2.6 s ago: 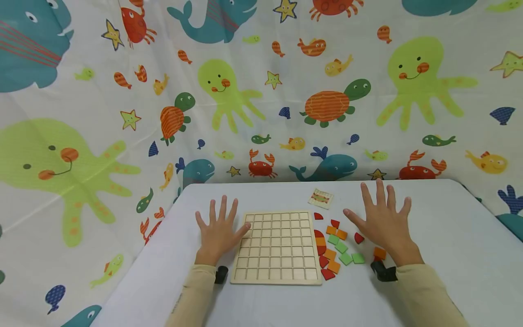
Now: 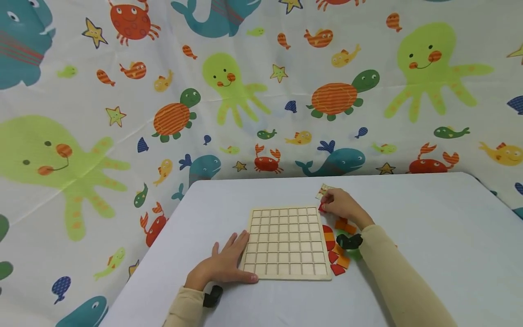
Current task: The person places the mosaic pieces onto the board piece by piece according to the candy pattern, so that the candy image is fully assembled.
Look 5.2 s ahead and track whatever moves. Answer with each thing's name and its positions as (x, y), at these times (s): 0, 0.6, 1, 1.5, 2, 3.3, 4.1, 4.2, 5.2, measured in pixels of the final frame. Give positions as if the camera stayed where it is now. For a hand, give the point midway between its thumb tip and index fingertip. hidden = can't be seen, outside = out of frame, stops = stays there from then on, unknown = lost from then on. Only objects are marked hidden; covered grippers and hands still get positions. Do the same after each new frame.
red quarter-circle tile: (322, 208) (292, 210) (272, 218) (255, 223) (253, 227) stops
right hand: (318, 207) (288, 208) (268, 216) (252, 222) (250, 226) (291, 207) (334, 224) stops

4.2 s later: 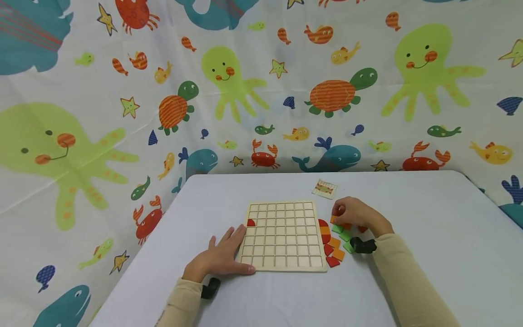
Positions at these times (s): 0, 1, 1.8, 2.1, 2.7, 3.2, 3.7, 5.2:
orange square tile: (335, 220) (334, 219) (306, 209) (287, 211) (258, 210) (251, 223) (250, 229) (251, 231)
right hand: (329, 222) (328, 220) (302, 208) (284, 209) (255, 210) (249, 222) (248, 227) (278, 202)

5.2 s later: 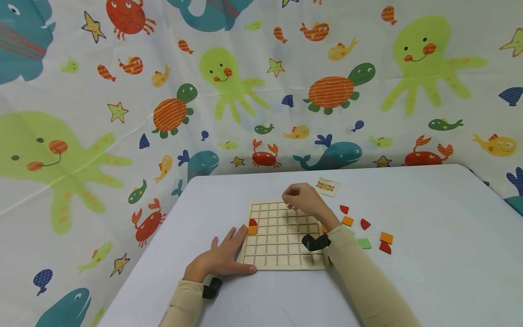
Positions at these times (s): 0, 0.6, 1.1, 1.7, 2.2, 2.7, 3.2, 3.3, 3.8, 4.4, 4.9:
red quarter-circle tile: (344, 209) (344, 209) (344, 209) (343, 209) (341, 207) (336, 201) (320, 197) (319, 197) (308, 199) (291, 202) (281, 210)
right hand: (278, 199) (318, 190) (337, 206) (339, 212) (340, 206) (332, 200) (317, 195) (314, 195) (305, 199) (288, 203) (278, 209)

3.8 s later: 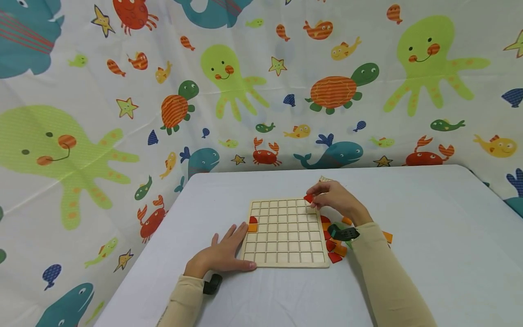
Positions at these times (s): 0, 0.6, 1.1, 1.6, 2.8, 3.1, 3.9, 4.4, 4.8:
red quarter-circle tile: (309, 198) (293, 201) (282, 208) (270, 215) (250, 236) stops
right hand: (305, 198) (289, 201) (279, 207) (265, 214) (248, 236) (248, 237) stops

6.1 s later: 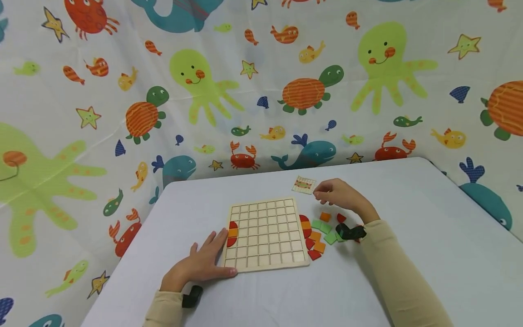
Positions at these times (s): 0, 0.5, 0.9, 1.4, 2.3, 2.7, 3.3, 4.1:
red quarter-circle tile: (341, 218) (341, 218) (341, 218) (341, 218) (336, 208) (318, 203) (294, 205) (256, 211)
right hand: (310, 196) (318, 205) (320, 214) (328, 217) (329, 210) (314, 201) (290, 204) (253, 210)

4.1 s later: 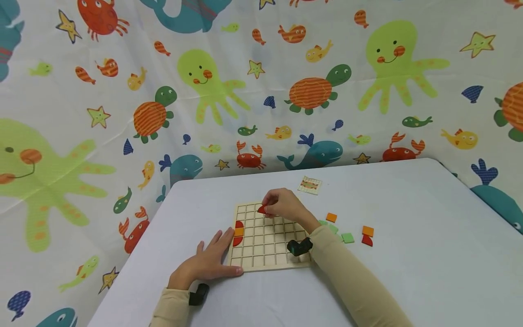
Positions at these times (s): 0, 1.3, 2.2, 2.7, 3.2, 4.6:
red quarter-circle tile: (262, 210) (248, 222) stops
right hand: (259, 209) (245, 221) (245, 222) (247, 226) (246, 226) (316, 228)

